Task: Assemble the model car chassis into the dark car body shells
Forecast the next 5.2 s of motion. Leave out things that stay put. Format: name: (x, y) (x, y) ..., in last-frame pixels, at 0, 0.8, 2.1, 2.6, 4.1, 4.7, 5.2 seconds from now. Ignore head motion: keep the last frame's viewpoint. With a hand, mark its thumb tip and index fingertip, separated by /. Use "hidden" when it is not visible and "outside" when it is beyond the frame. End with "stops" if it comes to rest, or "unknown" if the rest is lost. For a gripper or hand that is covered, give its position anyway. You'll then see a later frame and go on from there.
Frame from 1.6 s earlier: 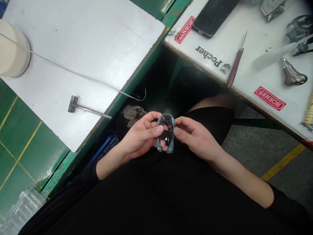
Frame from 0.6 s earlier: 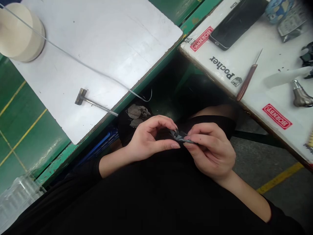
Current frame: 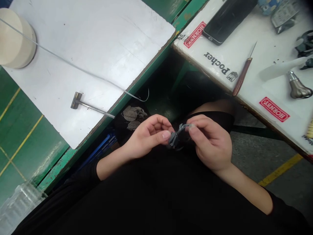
grey-blue model car body shell with black roof: (179, 136) (179, 139) (179, 137) (182, 129) (178, 139) (179, 139) (172, 140)
left hand: (173, 134)/(170, 129) (180, 136)/(173, 127) (177, 131)/(175, 128) (171, 134)/(173, 130) (175, 126)/(172, 127) (175, 127)/(173, 128) (178, 137)/(170, 130)
right hand: (187, 127)/(185, 131) (184, 118)/(183, 130) (190, 122)/(187, 132) (195, 114)/(191, 124) (182, 118)/(182, 130) (184, 118)/(183, 129) (179, 124)/(176, 133)

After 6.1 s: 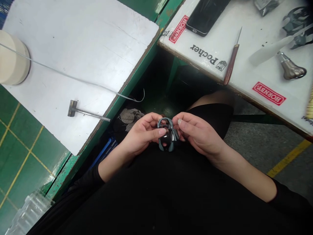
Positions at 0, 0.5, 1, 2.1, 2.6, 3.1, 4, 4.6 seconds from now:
grey-blue model car body shell with black roof: (166, 134) (163, 131) (168, 139) (165, 143) (163, 142) (161, 135) (161, 131) (163, 132)
left hand: (168, 131)/(164, 123) (161, 137)/(155, 130) (165, 154)/(156, 158) (162, 135)/(159, 133) (173, 137)/(168, 134) (167, 128)/(163, 128) (162, 119)/(160, 124) (166, 121)/(163, 125)
right hand: (175, 121)/(173, 128) (168, 145)/(172, 128) (174, 146)/(177, 140) (168, 135)/(166, 132) (168, 136)/(171, 136) (165, 135)/(169, 137) (165, 139)/(168, 130) (170, 129)/(170, 130)

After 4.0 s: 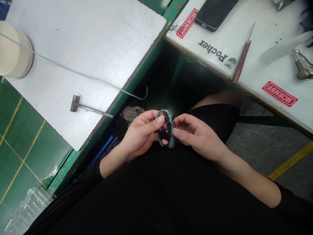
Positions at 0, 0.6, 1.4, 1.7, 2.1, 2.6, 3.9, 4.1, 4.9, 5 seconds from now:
grey-blue model car body shell with black roof: (166, 129) (167, 130) (166, 128) (166, 128) (166, 128) (166, 130) (168, 138) (177, 131) (181, 115) (180, 114)
left hand: (168, 116)/(164, 121) (172, 118)/(167, 123) (169, 123)/(165, 125) (169, 117)/(164, 122) (170, 118)/(165, 121) (172, 119)/(165, 123) (181, 129)/(173, 131) (179, 136)/(176, 115) (181, 131)/(170, 109) (179, 130)/(170, 108)
right hand: (170, 137)/(173, 128) (175, 127)/(174, 128) (174, 127)/(176, 133) (172, 133)/(176, 135) (172, 132)/(177, 136) (172, 133)/(178, 137) (177, 127)/(178, 131) (186, 115)/(186, 125) (196, 121)/(195, 120) (196, 120)/(195, 121)

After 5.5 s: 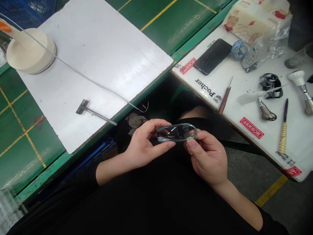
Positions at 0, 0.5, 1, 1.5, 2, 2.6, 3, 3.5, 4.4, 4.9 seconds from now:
grey-blue model car body shell with black roof: (177, 133) (173, 138) (173, 138) (176, 163) (171, 161) (170, 161) (169, 162) (170, 159) (169, 156) (169, 155)
left hand: (174, 145)/(170, 126) (174, 154)/(175, 130) (173, 153)/(169, 131) (170, 166)/(173, 168) (170, 169)/(168, 167) (171, 167)/(170, 169) (172, 168)/(170, 165) (174, 167)/(172, 168) (171, 163)/(166, 150) (170, 161)/(169, 149)
right hand: (187, 140)/(188, 143) (182, 137)/(178, 138) (173, 144)/(174, 140) (180, 162)/(181, 153) (177, 159)/(179, 151) (177, 159)/(178, 150) (178, 158)/(176, 150) (178, 160)/(179, 148) (175, 156)/(173, 149) (178, 148)/(174, 146)

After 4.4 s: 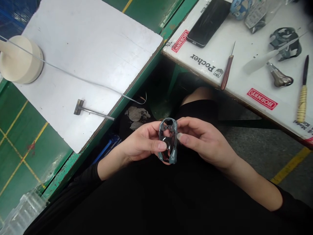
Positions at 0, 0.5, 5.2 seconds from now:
grey-blue model car body shell with black roof: (168, 141) (168, 139) (296, 40)
right hand: (174, 140)/(171, 133) (176, 131)/(172, 130) (217, 76)/(221, 73)

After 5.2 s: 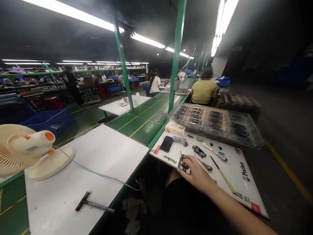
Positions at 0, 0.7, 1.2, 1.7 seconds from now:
grey-blue model car body shell with black roof: (184, 164) (179, 155) (186, 145) (186, 145)
right hand: (180, 169)/(182, 167) (176, 165)/(173, 161) (188, 149)/(192, 142) (210, 178)/(206, 171)

